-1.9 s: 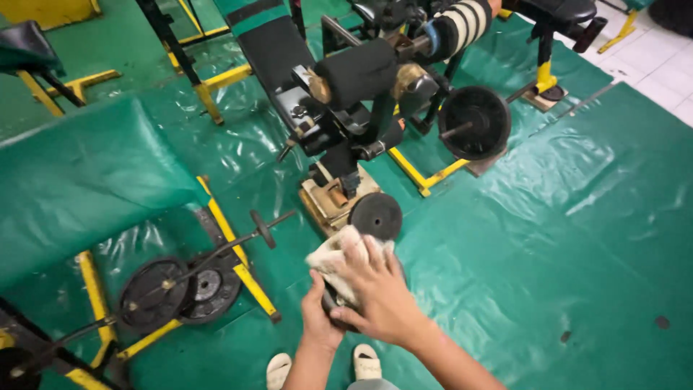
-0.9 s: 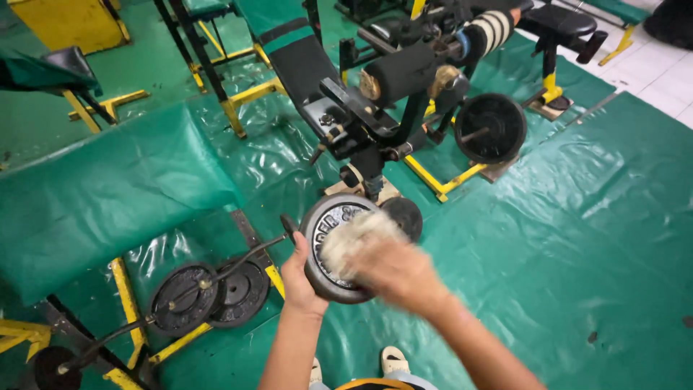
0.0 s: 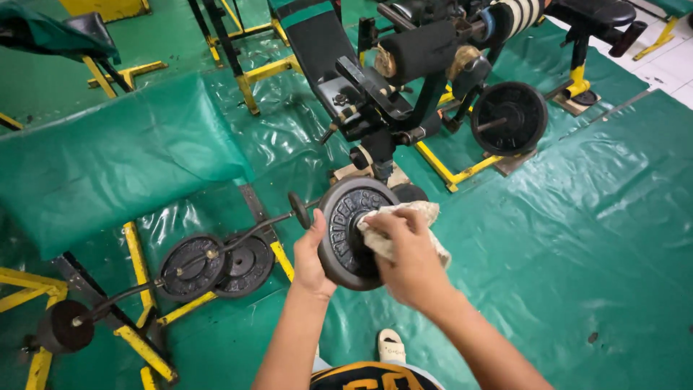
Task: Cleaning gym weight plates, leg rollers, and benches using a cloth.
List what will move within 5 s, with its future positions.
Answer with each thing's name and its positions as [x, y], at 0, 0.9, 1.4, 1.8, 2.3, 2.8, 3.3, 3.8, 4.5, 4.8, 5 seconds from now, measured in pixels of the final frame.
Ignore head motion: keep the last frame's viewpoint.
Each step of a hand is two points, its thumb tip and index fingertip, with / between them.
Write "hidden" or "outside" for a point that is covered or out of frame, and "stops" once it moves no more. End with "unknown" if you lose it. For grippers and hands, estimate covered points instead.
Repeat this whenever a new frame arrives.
small black 5 lb weight plate: [361, 233] [349, 232] [335, 231] [325, 244] [317, 224] [336, 191] [317, 237] [349, 247] [343, 261] [348, 269] [342, 259]
beige cleaning cloth: [406, 230] [368, 208] [360, 199] [321, 239] [365, 252] [402, 206] [363, 286] [361, 268] [348, 263] [387, 211] [342, 261]
left hand: [315, 213]/[350, 202] [305, 209]/[332, 195] [285, 210]/[315, 198] [271, 230]/[299, 196] [271, 218]/[293, 197] [236, 209]/[252, 176] [274, 184]/[331, 152] [300, 209]/[352, 188] [304, 219]/[355, 208] [305, 222]/[348, 213] [303, 222]/[347, 212]
right hand: [380, 255]/[375, 220] [378, 223]/[363, 196] [366, 191]/[365, 179] [288, 269]/[272, 224] [349, 228]/[345, 206] [377, 209]/[408, 183] [363, 305]/[352, 285] [358, 312]/[317, 275] [343, 295]/[327, 262] [385, 221]/[389, 186] [309, 300]/[304, 256]

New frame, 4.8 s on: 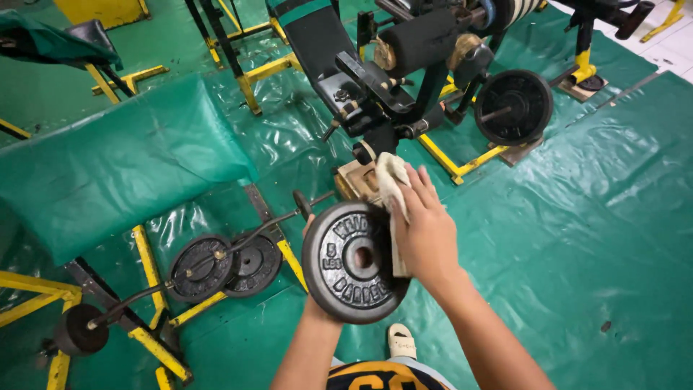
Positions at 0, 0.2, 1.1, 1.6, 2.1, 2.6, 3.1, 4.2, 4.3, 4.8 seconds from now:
small black 5 lb weight plate: [356, 261] [350, 251] [356, 240] [353, 243] [370, 243] [400, 249] [396, 261] [385, 231] [404, 210] [270, 210]
beige cleaning cloth: [394, 200] [350, 253] [383, 202] [383, 228] [397, 247] [433, 217] [463, 231] [429, 248] [443, 227] [306, 219]
left hand: [312, 215]/[354, 205] [310, 215]/[353, 204] [321, 198]/[356, 183] [316, 191]/[366, 181] [330, 201]/[381, 193] [356, 229]/[391, 206] [368, 257]/[382, 218] [328, 201]/[378, 189] [316, 187]/[341, 164] [244, 199]/[249, 204]
right hand: [392, 211]/[395, 175] [319, 292]/[312, 249] [360, 197]/[359, 173] [372, 258]/[368, 237] [379, 258]/[385, 240] [422, 242]/[400, 228] [479, 252]/[457, 242] [419, 278]/[415, 232] [409, 257]/[407, 209] [306, 192]/[297, 198]

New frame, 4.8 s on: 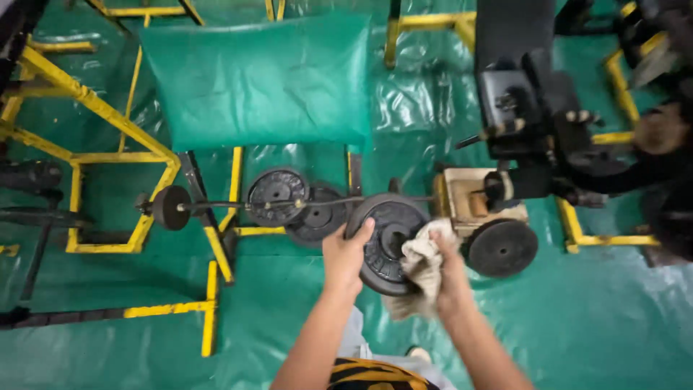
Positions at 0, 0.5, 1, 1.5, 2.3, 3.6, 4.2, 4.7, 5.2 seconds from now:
small black 5 lb weight plate: [390, 244] [346, 224] [424, 231] [447, 249] [426, 197] hidden [404, 201] stops
beige cleaning cloth: [420, 269] [391, 286] [439, 263] [449, 272] [431, 210] [381, 168] [417, 69] [449, 78] [428, 102]
metal star-shaped barbell collar: [506, 103] [506, 103] [506, 103] [506, 103] [506, 103] [506, 103] [506, 103] [495, 103] [484, 102]
left hand: [373, 227]/[373, 228] [338, 213]/[335, 217] [413, 221]/[409, 226] [409, 228]/[395, 213] [402, 209]/[399, 184] [381, 157]/[376, 153] [416, 54]/[410, 54] [447, 70]/[440, 73] [425, 93]/[418, 99]
right hand: [436, 241]/[421, 238] [381, 280]/[376, 260] [443, 239]/[429, 249] [446, 254]/[462, 258] [426, 204]/[435, 200] [395, 154]/[390, 156] [455, 81]/[456, 78] [491, 109]/[509, 91] [472, 112]/[482, 107]

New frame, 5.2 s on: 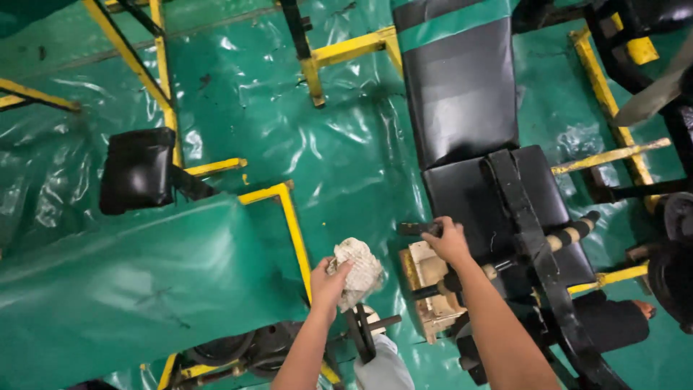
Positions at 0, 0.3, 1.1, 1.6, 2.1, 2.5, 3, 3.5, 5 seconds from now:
beige cleaning cloth: [356, 271] [325, 321] [335, 356] [359, 348] [360, 344] stops
metal star-shaped barbell collar: [435, 229] [353, 293] [397, 323] [413, 334] [396, 322] [394, 324] [392, 323] [392, 323] [404, 354]
left hand: [349, 262]/[343, 261] [317, 311]/[314, 305] [330, 335]/[325, 328] [370, 335]/[342, 317] [369, 334]/[345, 313] [369, 331]/[345, 313] [367, 332]/[344, 313] [368, 332]/[346, 314] [370, 334]/[349, 318]
right hand: [422, 239]/[434, 223] [361, 281]/[352, 278] [382, 328]/[388, 328] [421, 325]/[418, 325] [405, 315]/[398, 307] [401, 317]/[397, 309] [424, 371]/[435, 354] [416, 309]/[414, 305] [418, 334]/[421, 332]

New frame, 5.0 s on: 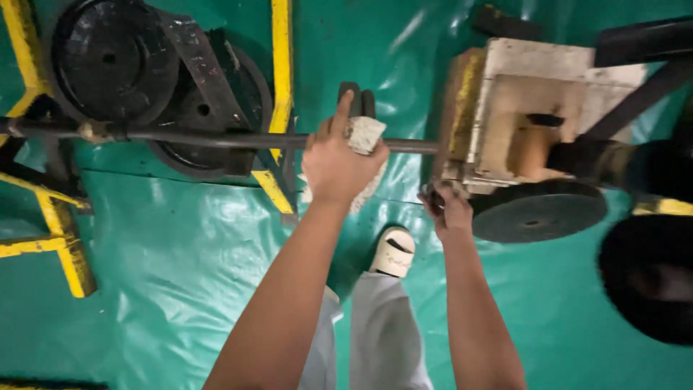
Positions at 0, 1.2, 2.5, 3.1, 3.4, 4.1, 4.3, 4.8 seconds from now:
metal star-shaped barbell collar: [434, 198] [427, 148] [424, 153] [429, 151] [424, 149] [420, 149] [417, 149] [412, 150]
right hand: [440, 185]/[443, 184] [442, 141]/[435, 161] [446, 134]/[427, 142] [474, 142]/[463, 138] [472, 148]/[439, 146] [475, 143]/[443, 146] [477, 148]/[441, 149] [466, 159]/[449, 157]

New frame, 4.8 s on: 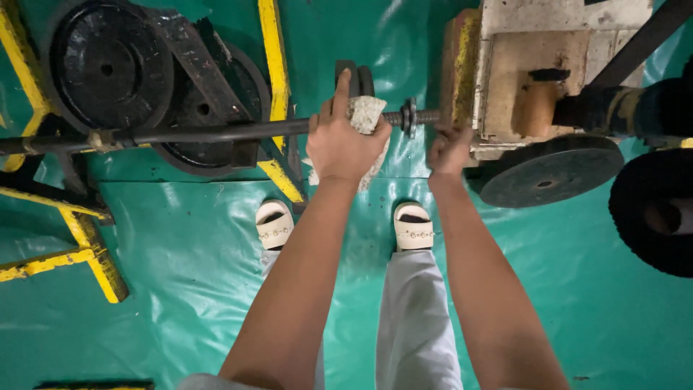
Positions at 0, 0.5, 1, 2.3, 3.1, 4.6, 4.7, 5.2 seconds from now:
beige cleaning cloth: [363, 129] [361, 129] [361, 129] [358, 134] [303, 171] outside outside outside
metal star-shaped barbell collar: [409, 117] [402, 118] [402, 119] [384, 122] [368, 122] hidden hidden hidden
left hand: [378, 118]/[345, 68] [377, 118]/[343, 68] [378, 121]/[343, 70] [375, 119]/[338, 69] [285, 136]/[275, 138] unknown
right hand: [468, 123]/[451, 123] [467, 119]/[441, 110] [461, 137]/[437, 131] [438, 140]/[417, 136] [443, 237]/[449, 229] outside outside outside

